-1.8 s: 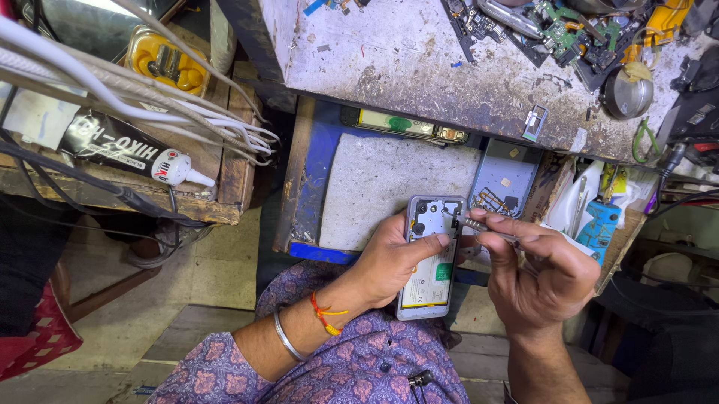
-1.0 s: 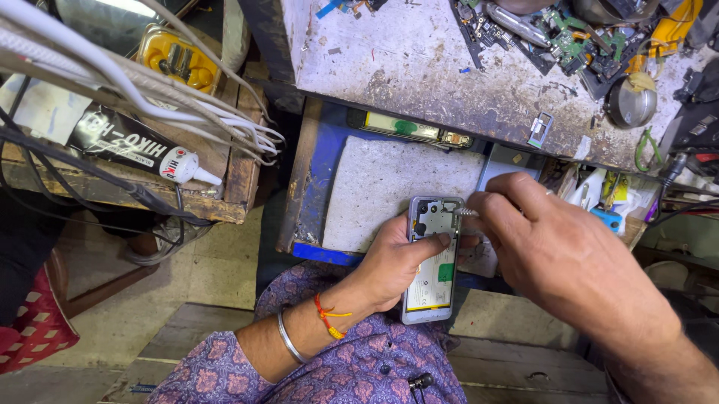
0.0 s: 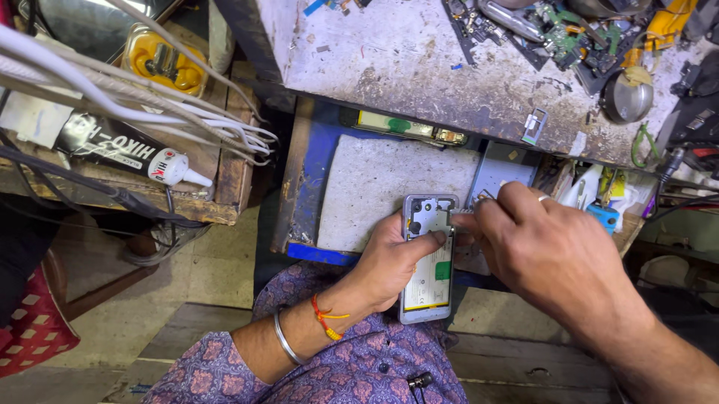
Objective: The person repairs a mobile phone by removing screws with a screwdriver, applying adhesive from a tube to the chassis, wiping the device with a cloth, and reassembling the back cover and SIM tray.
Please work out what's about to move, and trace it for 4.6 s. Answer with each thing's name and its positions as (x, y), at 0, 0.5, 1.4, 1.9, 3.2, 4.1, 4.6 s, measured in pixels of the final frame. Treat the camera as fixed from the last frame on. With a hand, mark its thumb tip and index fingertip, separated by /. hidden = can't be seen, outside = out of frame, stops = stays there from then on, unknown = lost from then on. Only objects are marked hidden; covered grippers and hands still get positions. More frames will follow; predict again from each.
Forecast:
silver precision screwdriver: (465, 211) (476, 213) (575, 106) (511, 197) (469, 205) (468, 197) (534, 224)
left hand: (443, 238)/(454, 219) (448, 236)/(461, 220) (449, 236)/(469, 222) (454, 239)/(461, 236) (450, 240)/(453, 233) (452, 238)/(458, 232) (455, 234)/(459, 228)
right hand: (472, 236)/(494, 224) (488, 243)/(499, 223) (531, 112)/(554, 94) (497, 203)/(496, 193) (452, 205)/(452, 195) (465, 210)/(459, 186) (515, 221)/(550, 212)

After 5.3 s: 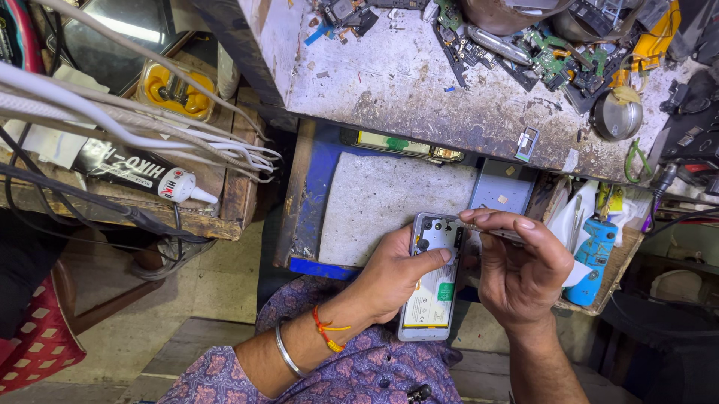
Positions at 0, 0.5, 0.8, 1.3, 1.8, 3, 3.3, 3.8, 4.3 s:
opened smartphone with exposed battery: (430, 277) (428, 276) (424, 277) (426, 276) (427, 276) (427, 280) (428, 282) (401, 302) (355, 273)
silver precision screwdriver: (501, 235) (487, 232) hidden hidden hidden (478, 234) (603, 268) (602, 249) (602, 249)
left hand: (448, 256)/(452, 240) (446, 253)/(458, 235) (443, 252)/(457, 234) (444, 254)/(452, 236) (444, 252)/(452, 235) (446, 258)/(457, 239) (444, 261)/(460, 239) (395, 260)/(424, 256) (323, 253)/(341, 234)
right hand: (483, 238)/(522, 226) (457, 229)/(486, 227) (453, 234)/(484, 225) (471, 240)/(480, 224) (486, 245)/(474, 225) (494, 254)/(504, 239) (596, 269)/(609, 260) (508, 295)/(506, 281) (400, 301)/(396, 293)

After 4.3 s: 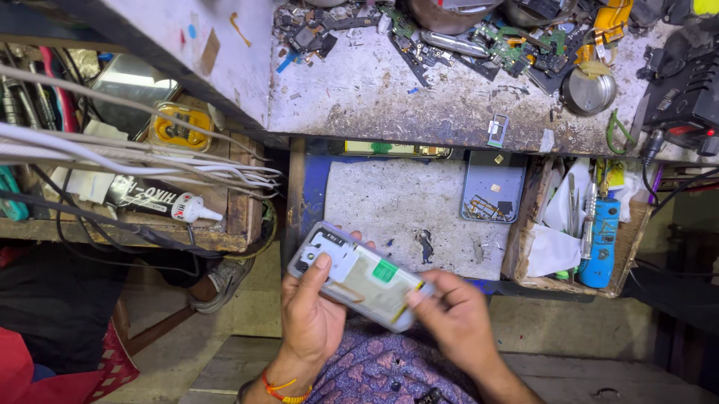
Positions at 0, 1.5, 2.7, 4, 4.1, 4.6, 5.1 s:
opened smartphone with exposed battery: (359, 276) (387, 214) stops
metal tweezers: hidden hidden hidden (467, 306) (494, 291) (366, 248) (388, 245)
left hand: (323, 260)/(340, 241) (406, 256)/(413, 220) (440, 320)/(455, 303) (404, 303)/(396, 290) (403, 287)/(394, 259) (410, 275)/(415, 247) (409, 281)/(414, 247)
right hand: (410, 299)/(406, 292) (550, 258)/(561, 239) (570, 242)/(584, 252) (438, 310)/(440, 292) (452, 283)/(456, 269) (355, 246)/(343, 230) (367, 230)/(357, 211)

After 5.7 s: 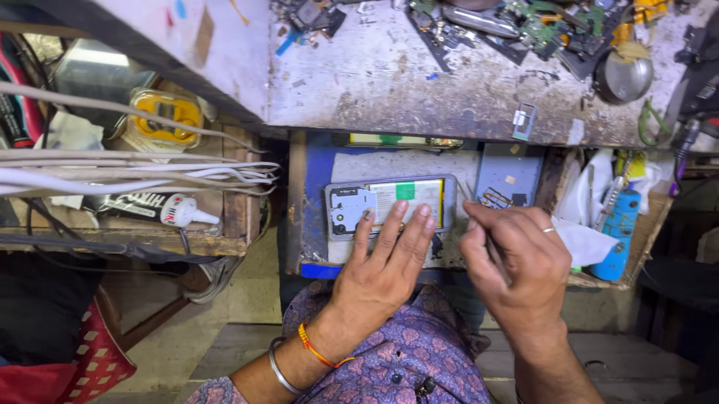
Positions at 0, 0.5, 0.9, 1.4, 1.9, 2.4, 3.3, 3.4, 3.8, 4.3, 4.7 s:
opened smartphone with exposed battery: (390, 206) (392, 207) (393, 206) (393, 206) (389, 211) (408, 216) stops
metal tweezers: (486, 238) (480, 292) (535, 270) (504, 228) (382, 252) hidden hidden hidden (587, 270) stops
yellow glue tube with blue nozzle: (630, 166) (630, 166) (630, 166) (630, 166) (630, 166) (630, 166) (630, 166) (630, 166) (630, 166) (630, 166) (651, 178)
left hand: (413, 261)/(429, 218) (413, 264)/(429, 221) (405, 273)/(391, 215) (350, 234)/(326, 178) (352, 238)/(320, 181) (354, 247)/(313, 189) (435, 323)/(417, 322) (423, 308)/(400, 322) (235, 292)/(241, 319) (401, 324)/(403, 327) (410, 313)/(409, 318)
right hand: (474, 226)/(472, 207) (462, 274)/(463, 254) (494, 253)/(493, 233) (478, 232)/(482, 222) (395, 262)/(399, 244) (332, 255)/(322, 241) (612, 269)/(658, 245) (600, 266)/(622, 246) (599, 239)/(616, 220) (634, 191)/(693, 191) (661, 199)/(685, 188)

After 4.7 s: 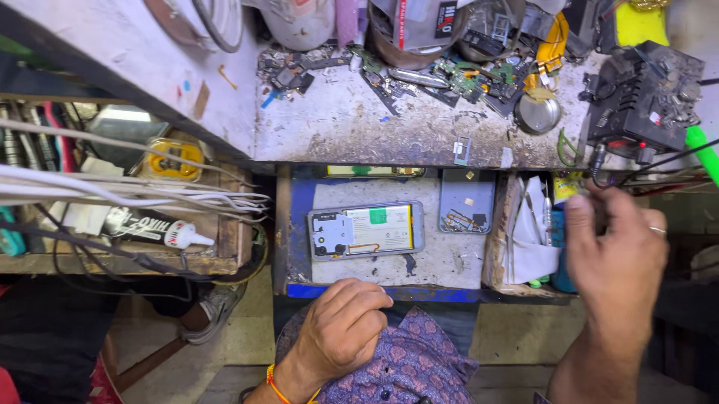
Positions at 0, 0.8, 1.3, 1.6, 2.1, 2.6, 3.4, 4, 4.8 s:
yellow glue tube with blue nozzle: (570, 189) (503, 304) (464, 296) (469, 294) (455, 294) (448, 294) (483, 274) (487, 259) (363, 212)
thin metal pin: hidden hidden hidden hidden hidden hidden hidden (349, 117) (282, 154)
left hand: (379, 318)/(376, 320) (484, 322)/(478, 266) (479, 336)/(465, 314) (450, 332)/(423, 312) (442, 344)/(440, 321) (410, 303)/(402, 291) (352, 253)/(354, 246) (350, 144)/(358, 118) (396, 284)/(393, 252)
right hand: (574, 202)/(591, 193) (519, 319)/(530, 288) (470, 336)/(463, 269) (477, 299)/(463, 278) (496, 294)/(444, 281) (446, 308)/(438, 277) (482, 284)/(475, 255) (483, 273)/(479, 246) (343, 217)/(340, 205)

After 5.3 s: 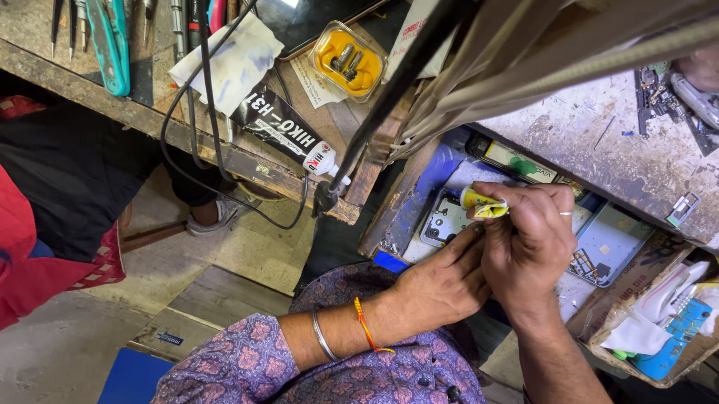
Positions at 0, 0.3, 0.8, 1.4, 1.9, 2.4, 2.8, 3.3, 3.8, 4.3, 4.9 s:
yellow glue tube with blue nozzle: (481, 203) (479, 202) (485, 201) (492, 205) (491, 208) (512, 209) (514, 208) (523, 212) (530, 210) (532, 210) (629, 242)
left hand: (481, 292)/(496, 261) (481, 291)/(495, 260) (481, 286)/(496, 254) (484, 283)/(493, 253) (483, 283)/(494, 251) (487, 277)/(499, 246) (487, 277)/(501, 243) (487, 276)/(504, 241) (486, 275)/(501, 243) (487, 275)/(501, 239) (485, 299)/(519, 248)
right hand: (479, 200)/(483, 186) (479, 198)/(481, 188) (499, 203)/(488, 188) (507, 209)/(495, 195) (499, 205)/(495, 194) (522, 209)/(518, 195) (526, 209)/(519, 197) (526, 200)/(529, 202) (530, 201)/(533, 201) (535, 203)/(536, 201) (616, 241)/(623, 227)

